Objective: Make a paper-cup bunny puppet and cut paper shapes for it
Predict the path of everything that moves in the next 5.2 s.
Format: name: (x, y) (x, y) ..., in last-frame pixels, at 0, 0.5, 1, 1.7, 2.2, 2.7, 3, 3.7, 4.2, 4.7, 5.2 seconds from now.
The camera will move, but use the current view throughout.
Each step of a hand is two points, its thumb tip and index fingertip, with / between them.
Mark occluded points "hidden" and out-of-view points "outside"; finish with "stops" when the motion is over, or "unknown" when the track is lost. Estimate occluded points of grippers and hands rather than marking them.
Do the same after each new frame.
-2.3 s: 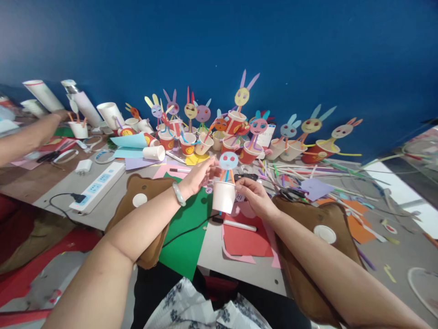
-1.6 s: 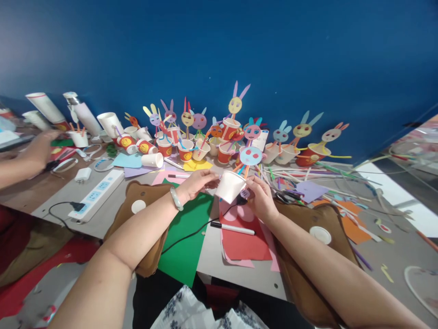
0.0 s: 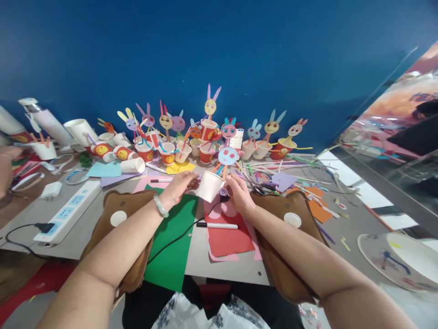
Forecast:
white paper-cup puppet with blue face: (213, 181) (221, 166) (214, 179) (211, 183) (206, 187) (211, 179) (215, 174) (219, 171) stops
purple paper piece: (284, 181) (284, 181) (284, 181) (284, 181) (284, 181) (284, 181) (284, 181) (284, 181) (282, 179) (281, 162) (213, 192)
left hand: (200, 171)/(198, 177) (168, 158)/(171, 159) (188, 180)/(190, 179) (189, 184)/(190, 183) (188, 185)/(189, 184) (188, 185)/(190, 182) (188, 185)/(190, 182) (186, 186)/(191, 183) (188, 181)/(193, 177) (205, 187)/(207, 187) (213, 205)/(214, 195)
right hand: (226, 175)/(226, 186) (229, 171)/(231, 177) (227, 173)/(228, 183) (223, 174)/(224, 185) (215, 177)/(218, 189) (223, 167)/(224, 180) (227, 165)/(227, 177) (241, 172)/(242, 177) (285, 180)/(291, 178) (289, 165)/(286, 158) (222, 193)/(223, 193)

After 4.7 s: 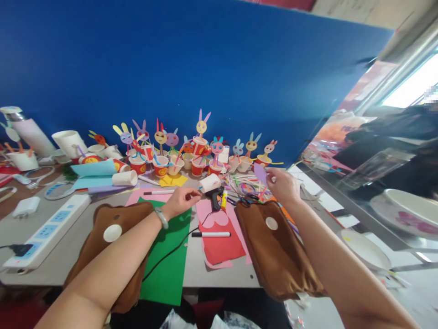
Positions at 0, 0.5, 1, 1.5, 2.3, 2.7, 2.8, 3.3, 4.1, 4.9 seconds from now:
purple paper piece: (261, 175) (207, 203) (198, 202) (194, 190) (198, 192) (197, 191) (198, 192) (198, 191) (210, 207) (208, 207)
black-handled scissors: (249, 199) (249, 199) (249, 199) (249, 199) (249, 199) (243, 190) (233, 189) (223, 192) (225, 200) (224, 201)
left hand: (200, 197)/(200, 197) (208, 214)/(208, 204) (204, 204)/(194, 204) (200, 193)/(193, 195) (198, 195)/(192, 198) (199, 196)/(193, 195) (199, 195)/(193, 194) (198, 193)/(192, 194) (213, 209)/(210, 209) (205, 210)/(208, 211)
right hand: (267, 177)/(264, 171) (215, 202)/(216, 202) (234, 195)/(232, 195) (261, 194)/(261, 195) (263, 192)/(264, 194) (236, 187)/(233, 192) (229, 187)/(222, 192) (215, 199)/(214, 194) (214, 205)/(218, 208) (212, 208)/(215, 210)

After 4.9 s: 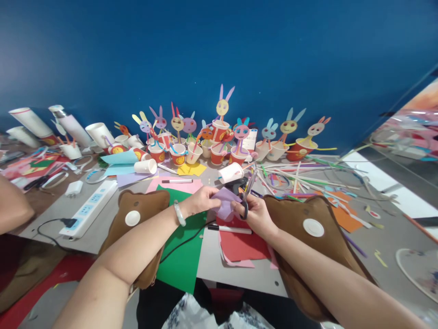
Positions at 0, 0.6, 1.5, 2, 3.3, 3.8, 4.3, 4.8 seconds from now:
purple paper piece: (225, 202) (227, 201) (229, 214) (227, 195) (213, 171) (210, 168) (217, 178) (219, 179)
black-handled scissors: (246, 196) (250, 194) (248, 195) (254, 193) (237, 197) (231, 207) (231, 204) (230, 203)
left hand: (223, 205)/(226, 206) (231, 202)/(226, 203) (231, 209)/(222, 208) (221, 192)/(217, 189) (212, 177)/(211, 181) (210, 175)/(208, 176) (217, 183)/(216, 185) (219, 185)/(218, 188)
right hand: (231, 202)/(235, 205) (234, 198)/(239, 204) (232, 203)/(238, 207) (238, 195)/(241, 202) (226, 210)/(230, 210) (219, 216)/(228, 217) stops

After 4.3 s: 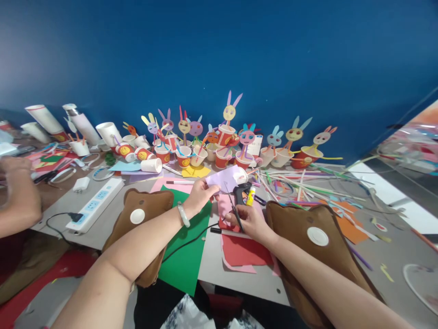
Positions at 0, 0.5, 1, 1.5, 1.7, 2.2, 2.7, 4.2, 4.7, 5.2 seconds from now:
purple paper piece: (222, 181) (224, 183) (225, 183) (225, 183) (225, 183) (224, 183) (228, 188) stops
left hand: (222, 186)/(220, 188) (224, 188)/(222, 191) (224, 190)/(223, 193) (224, 190)/(222, 192) (224, 190)/(222, 193) (223, 189)/(222, 191) (227, 193)/(226, 194) (227, 194)/(224, 195) (226, 194)/(223, 186) (219, 196)/(227, 191)

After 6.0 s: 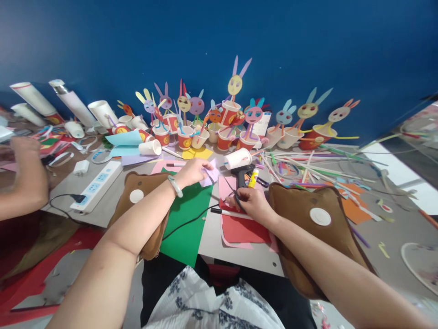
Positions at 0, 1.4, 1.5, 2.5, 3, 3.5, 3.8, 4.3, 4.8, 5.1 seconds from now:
purple paper piece: (231, 184) (236, 185) (236, 185) (236, 186) (236, 186) (234, 181) (233, 185) (220, 157) (229, 166) (229, 166)
black-handled scissors: (235, 195) (258, 182) (258, 182) (259, 182) (260, 182) (259, 182) (261, 181) (240, 186) (238, 188) (238, 188)
left hand: (204, 175)/(214, 171) (237, 192)/(236, 190) (235, 192)/(235, 190) (237, 193)/(232, 194) (238, 188)/(234, 187) (236, 181)/(228, 182) (239, 190)/(232, 189) (220, 161)/(218, 164) (226, 170)/(223, 171) (227, 170)/(224, 173)
right hand: (225, 198)/(240, 205) (237, 186)/(246, 186) (236, 187)/(246, 187) (235, 188)/(248, 186) (237, 187)/(249, 186) (238, 186)/(245, 185) (241, 184)/(248, 183) (227, 196)/(236, 195) (225, 198)/(238, 201) (225, 197)/(236, 202)

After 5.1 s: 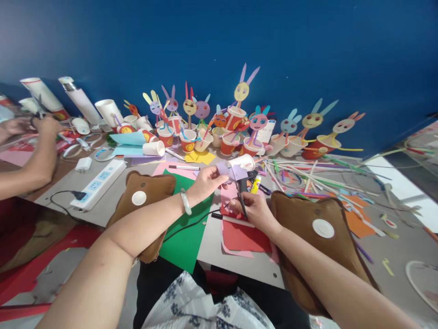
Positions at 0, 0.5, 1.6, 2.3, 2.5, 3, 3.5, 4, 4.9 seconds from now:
black-handled scissors: (240, 195) (240, 195) (249, 191) (243, 195) stops
right hand: (227, 203)/(238, 209) (227, 203)/(238, 210) (235, 197)/(240, 196) (231, 203)/(240, 208) (230, 204)/(239, 209) (229, 206)/(242, 211) stops

